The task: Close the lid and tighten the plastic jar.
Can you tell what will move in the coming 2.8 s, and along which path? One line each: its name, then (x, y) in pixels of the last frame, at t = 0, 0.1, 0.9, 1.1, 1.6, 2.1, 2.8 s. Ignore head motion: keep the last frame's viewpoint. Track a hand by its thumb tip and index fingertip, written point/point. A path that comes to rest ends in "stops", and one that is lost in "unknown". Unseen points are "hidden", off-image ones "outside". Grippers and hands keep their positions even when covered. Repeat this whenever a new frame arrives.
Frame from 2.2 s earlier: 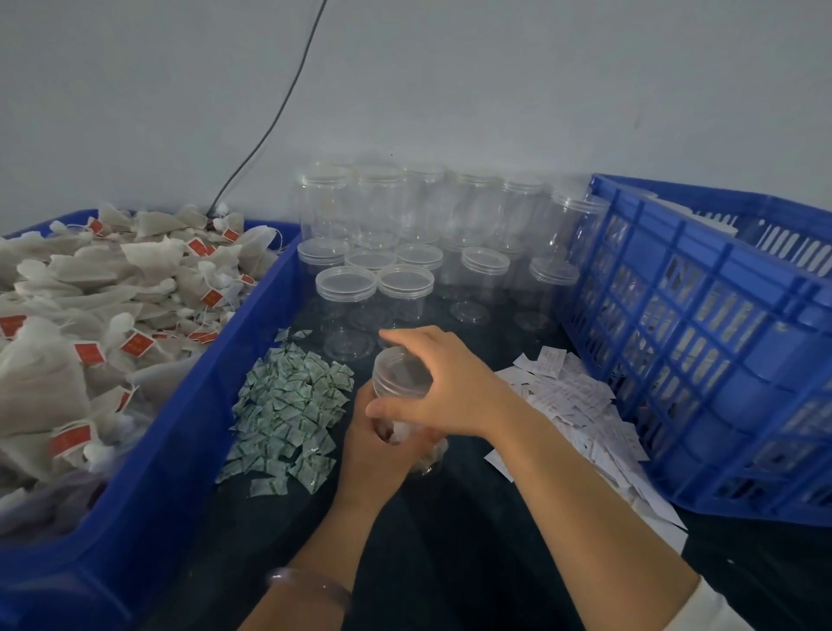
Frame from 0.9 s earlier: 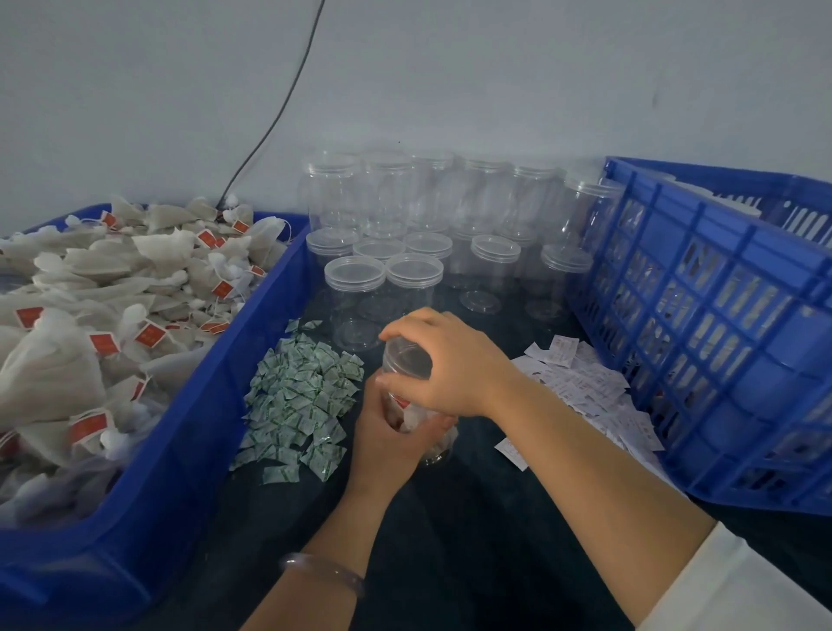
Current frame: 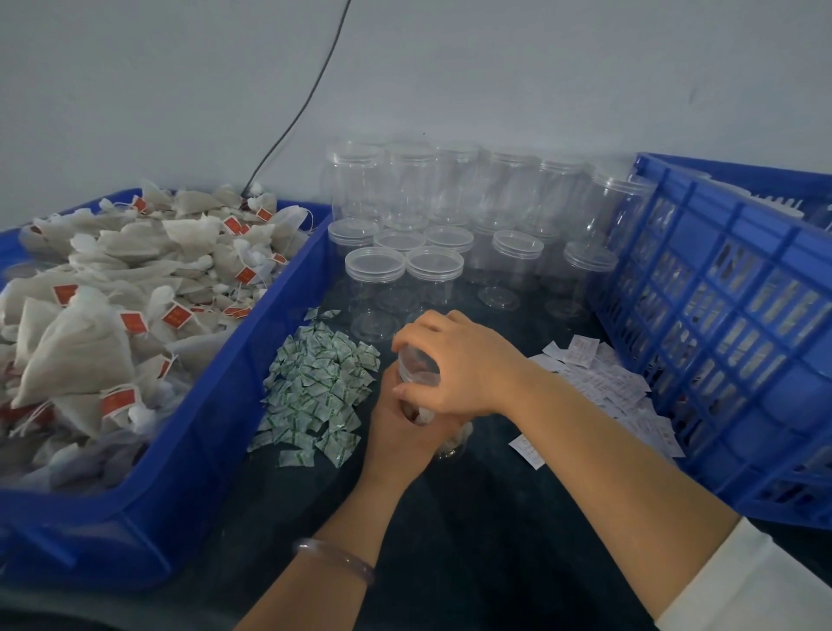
clear plastic lid: (424, 363) (424, 363) (425, 366) (423, 365) (419, 363) (432, 358) (442, 361)
left hand: (468, 409)/(434, 361) (469, 410)/(435, 363) (470, 408)/(438, 367) (474, 404)/(443, 368) (470, 422)/(442, 379) (485, 416)/(443, 363) (481, 400)/(433, 359)
right hand: (391, 387)/(387, 344) (392, 389)/(390, 342) (387, 386)/(384, 353) (386, 386)/(382, 360) (381, 367)/(395, 354) (401, 375)/(420, 324) (399, 430)/(458, 340)

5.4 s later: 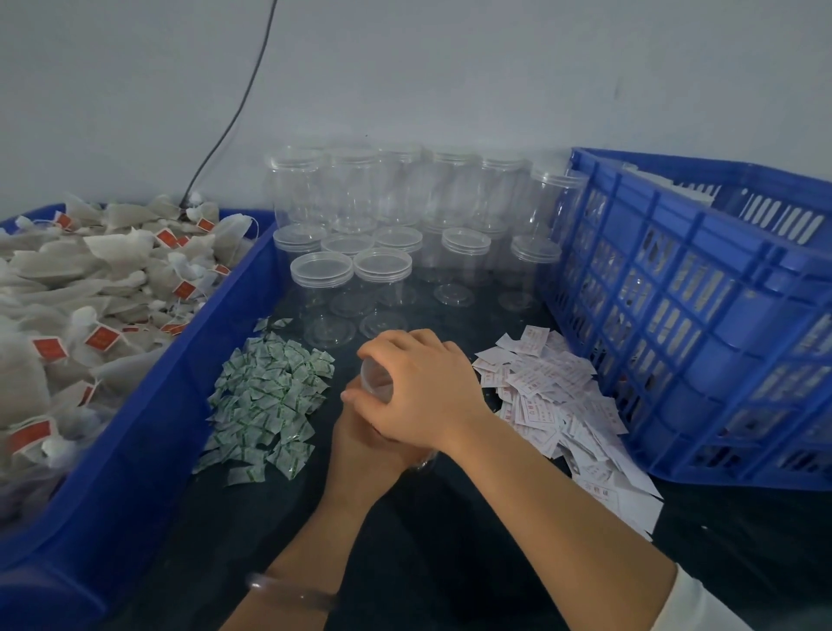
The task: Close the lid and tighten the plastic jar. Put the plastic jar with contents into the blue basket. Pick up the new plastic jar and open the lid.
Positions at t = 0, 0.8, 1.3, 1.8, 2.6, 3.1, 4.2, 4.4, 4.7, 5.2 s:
clear plastic jar with tea bags: hidden (501, 299) outside (747, 240) (742, 243) hidden hidden hidden hidden hidden
clear plastic lid: (386, 373) (494, 253) outside (741, 208) (744, 230) hidden hidden hidden hidden hidden
clear plastic jar: (383, 301) (383, 301) (383, 301) (383, 301) (383, 301) (382, 286) (412, 395) (407, 413) (408, 403) (410, 395)
clear plastic lid: (383, 264) (383, 264) (383, 264) (383, 264) (383, 264) (373, 262) (416, 347) (408, 352) stops
right hand: (342, 390)/(357, 351) (440, 262)/(474, 223) (799, 13)/outside (723, 196)/(709, 189) (730, 258)/(721, 235) (506, 199)/(488, 186) (371, 359)/(413, 314) (386, 371)/(397, 319) (354, 375)/(398, 292) (361, 367)/(377, 307)

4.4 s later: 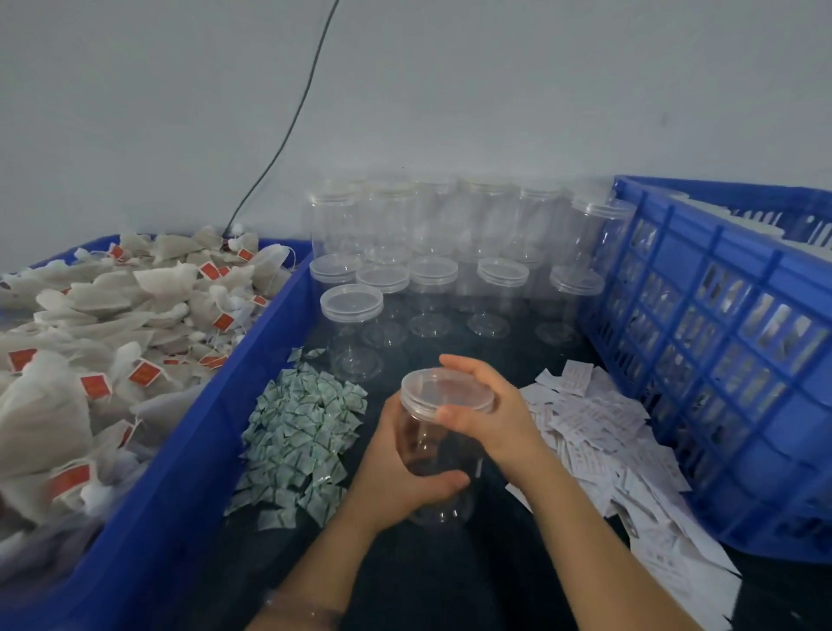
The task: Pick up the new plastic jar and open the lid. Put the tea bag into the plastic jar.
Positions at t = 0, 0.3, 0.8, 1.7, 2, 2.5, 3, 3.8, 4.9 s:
clear plastic jar: (442, 455) (443, 445) (446, 439) (443, 437) (443, 437) (442, 436) (439, 437) (429, 438) (414, 416)
clear plastic lid: (446, 393) (444, 391) (440, 389) (434, 383) (435, 381) (436, 382) (434, 382) (486, 363) hidden
left hand: (465, 476)/(428, 396) (478, 474)/(432, 383) (481, 474)/(429, 380) (477, 473)/(425, 383) (476, 471)/(425, 378) (472, 466)/(421, 377) (466, 464)/(416, 377) (439, 459)/(403, 380) (354, 389)/(366, 353)
right hand: (427, 421)/(437, 361) (394, 425)/(438, 332) (400, 413)/(416, 346) (390, 416)/(416, 346) (388, 422)/(420, 344) (411, 418)/(394, 360) (403, 413)/(392, 365) (502, 329)/(470, 334) (468, 355)/(385, 373)

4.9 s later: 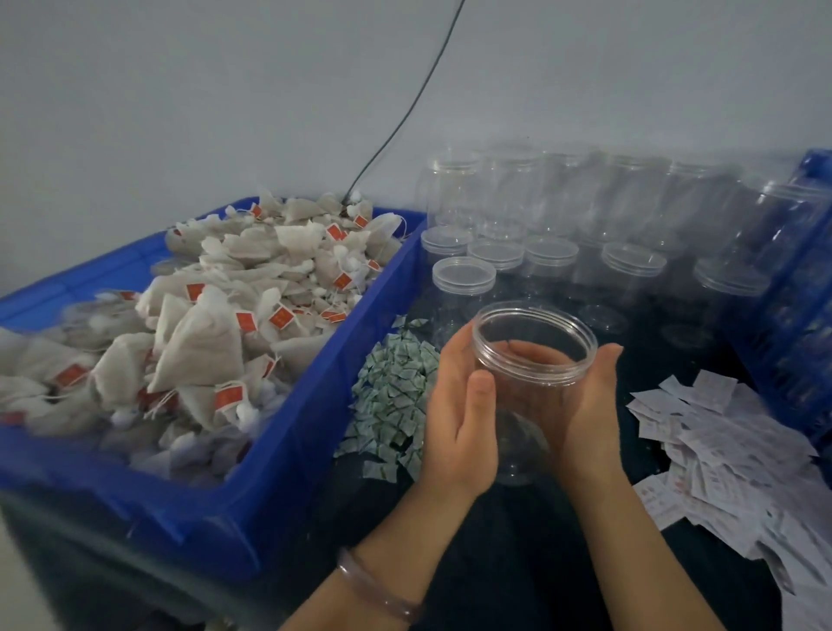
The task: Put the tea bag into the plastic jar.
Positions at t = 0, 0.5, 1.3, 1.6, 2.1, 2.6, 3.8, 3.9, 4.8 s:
clear plastic jar: (525, 397) (447, 385) (422, 413) stops
white tea bag with red tag: (202, 343) (208, 347) (215, 352) (232, 329) (414, 335) (422, 421) (422, 421) (422, 421) hidden
white tea bag with red tag: hidden hidden hidden hidden hidden hidden (433, 294) (440, 340) (415, 424)
left hand: (478, 356)/(487, 323) (332, 246)/(336, 243) (260, 308)/(263, 297) (304, 238)/(303, 236) (420, 296)/(426, 287) (414, 303)/(410, 277) (429, 193)/(426, 162) (436, 249)/(437, 221) (426, 372)/(443, 367)
right hand: (607, 339)/(503, 347) (516, 331)/(437, 342) (477, 366)/(420, 370) (475, 367)/(418, 370) (471, 365)/(416, 368) (467, 368)/(417, 372) (471, 367)/(423, 368) (472, 371)/(424, 367) (473, 368)/(417, 365)

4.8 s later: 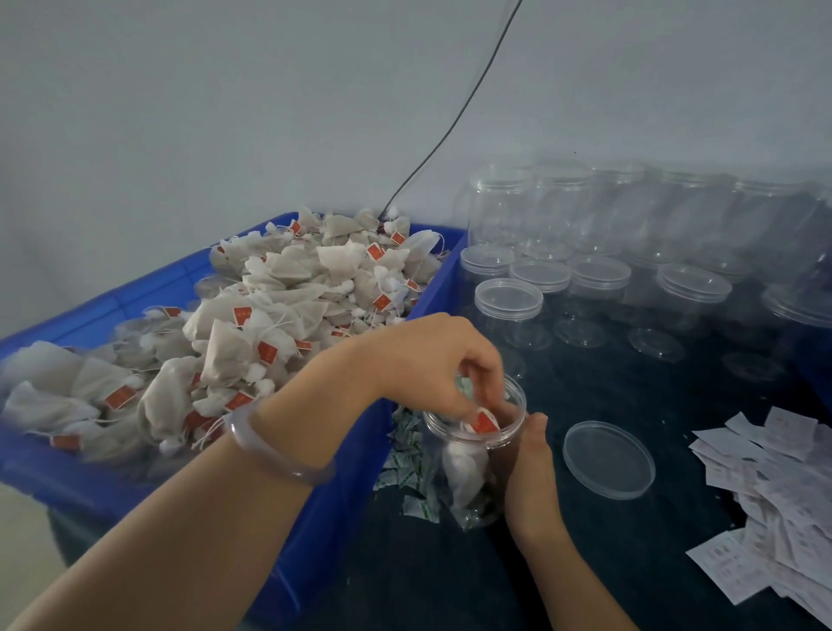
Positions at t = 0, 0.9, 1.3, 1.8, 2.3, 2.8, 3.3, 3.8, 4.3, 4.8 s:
clear plastic jar: (472, 451) (468, 448) (466, 448) (466, 450) (468, 452) (467, 453) (456, 454) stops
white tea bag with red tag: (465, 466) (456, 486) stops
white tea bag with red tag: (227, 354) (235, 357) (354, 325) (468, 345) (456, 432) (446, 437) (435, 436) stops
white tea bag with red tag: hidden hidden hidden hidden hidden hidden hidden (285, 336) (296, 348) (296, 349)
left hand: (478, 411)/(496, 406) (288, 318)/(273, 316) (314, 229)/(314, 225) (442, 247)/(442, 244) (480, 406)/(475, 404) (483, 405)/(474, 397) (256, 313)/(253, 310) (289, 279)/(298, 278) (302, 224)/(303, 220) (303, 254)/(317, 252)

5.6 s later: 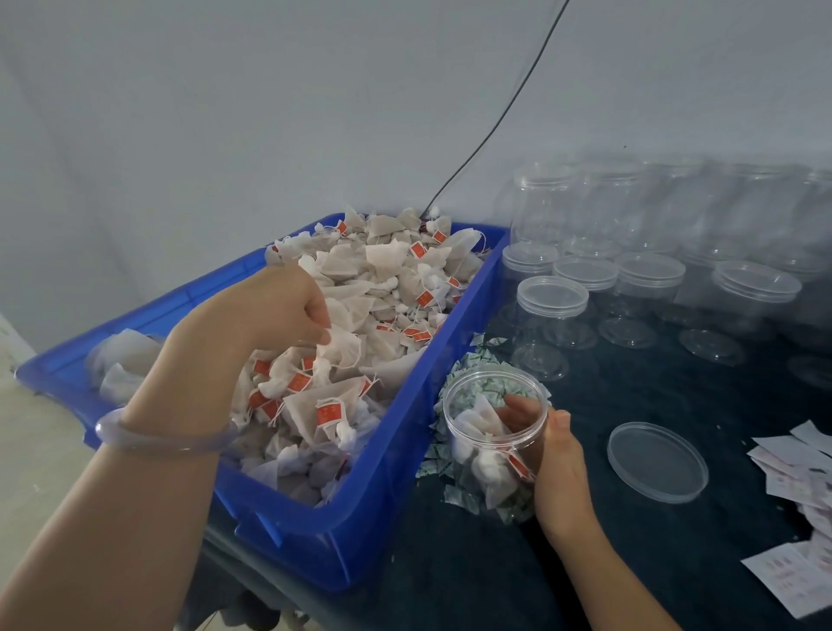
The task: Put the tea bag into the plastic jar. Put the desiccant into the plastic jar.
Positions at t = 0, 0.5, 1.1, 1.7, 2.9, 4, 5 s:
clear plastic jar: (495, 445) (492, 445) (494, 455) (490, 446) (500, 450) (650, 495) (640, 488)
white tea bag with red tag: (339, 349) (391, 287) (504, 448) (488, 440) (488, 440) hidden hidden
white tea bag with red tag: hidden hidden hidden hidden (497, 377) (658, 469) (649, 470)
left hand: (330, 327)/(332, 327) (375, 236)/(381, 238) (503, 416)/(508, 432) (455, 308)/(457, 313) (516, 323)/(533, 328) (702, 437)/(709, 436) (523, 419)/(512, 415)
right hand: (556, 407)/(498, 396) (553, 410)/(496, 395) (552, 406)/(492, 401) (553, 411)/(494, 396) (561, 410)/(500, 395) (737, 460)/(635, 443) (717, 458)/(638, 448)

